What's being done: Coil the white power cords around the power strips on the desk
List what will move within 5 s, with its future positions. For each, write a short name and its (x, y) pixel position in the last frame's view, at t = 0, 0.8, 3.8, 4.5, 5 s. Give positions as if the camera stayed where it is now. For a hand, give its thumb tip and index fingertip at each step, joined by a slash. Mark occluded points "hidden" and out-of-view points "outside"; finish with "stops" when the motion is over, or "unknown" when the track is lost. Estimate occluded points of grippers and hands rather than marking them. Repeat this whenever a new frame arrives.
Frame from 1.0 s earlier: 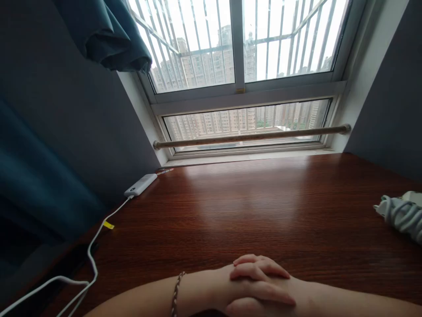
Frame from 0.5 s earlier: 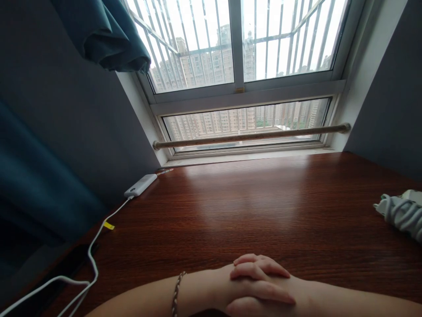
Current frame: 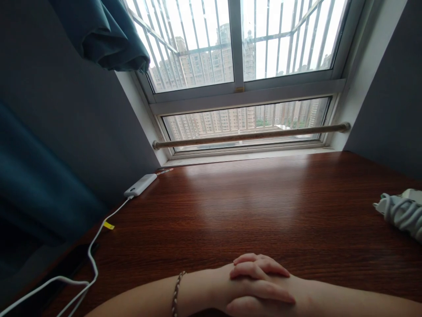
white power strip with blue sockets: (409, 217) (409, 217) hidden hidden (261, 151)
left hand: (266, 284)/(269, 269) (268, 291)/(269, 259) (275, 290)/(289, 265) (270, 260)/(280, 223) (265, 145)/(257, 145)
right hand: outside/(227, 292) outside/(245, 306) unknown

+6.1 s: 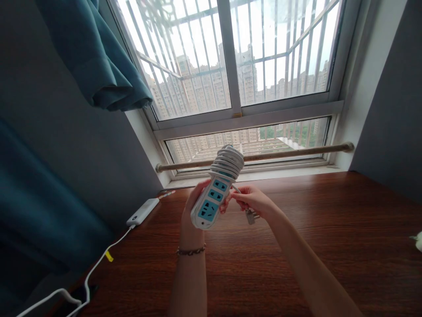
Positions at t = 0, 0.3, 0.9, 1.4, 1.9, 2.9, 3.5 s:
white power strip with blue sockets: (216, 189) (235, 231) (220, 192) (231, 197) (234, 198) (237, 202) (239, 206)
left hand: (211, 181)/(232, 188) (227, 232)/(239, 230) (218, 180)/(235, 191) (230, 185)/(246, 191) (233, 186)/(250, 188) (230, 178)/(251, 187) (231, 176)/(256, 189)
right hand: (230, 194)/(234, 202) (244, 189)/(245, 190) (258, 191)/(255, 183) (244, 184)/(245, 191) (248, 179)/(246, 176) (249, 188)/(246, 179) (251, 187)/(248, 175)

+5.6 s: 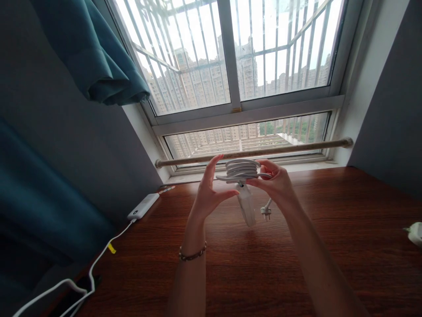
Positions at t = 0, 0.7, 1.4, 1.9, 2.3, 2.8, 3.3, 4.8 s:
white power strip with blue sockets: (245, 201) (240, 249) (224, 228) (229, 222) (226, 232) (223, 229) (238, 230) (242, 236)
left hand: (237, 191)/(223, 159) (223, 206)/(223, 206) (199, 171)/(198, 185) (212, 172)/(212, 186) (207, 172)/(205, 187) (209, 171)/(208, 183) unknown
right hand: (245, 181)/(250, 167) (230, 202)/(232, 183) (270, 164)/(274, 161) (283, 160)/(286, 154) (320, 169)/(323, 166) (266, 175)/(262, 165) (232, 190)/(240, 172) (246, 205)/(238, 194)

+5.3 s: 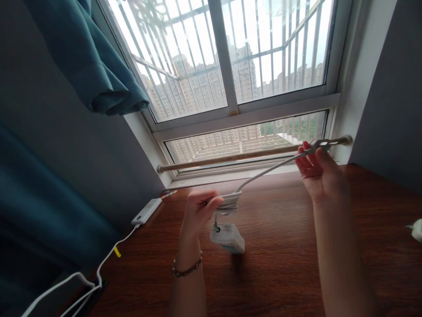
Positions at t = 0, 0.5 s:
right hand: (316, 149)/(315, 146) (304, 154)/(283, 147)

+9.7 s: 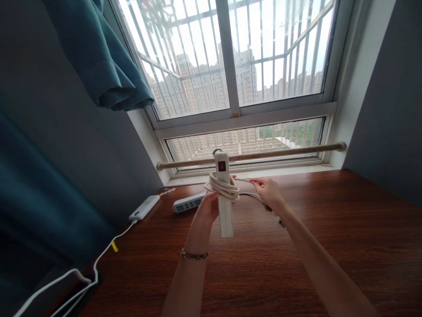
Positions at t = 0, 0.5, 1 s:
cream power strip with red switch: (224, 195) (199, 187) (216, 187)
right hand: (252, 182)/(251, 181) (258, 181)/(252, 176) (244, 186)/(243, 185)

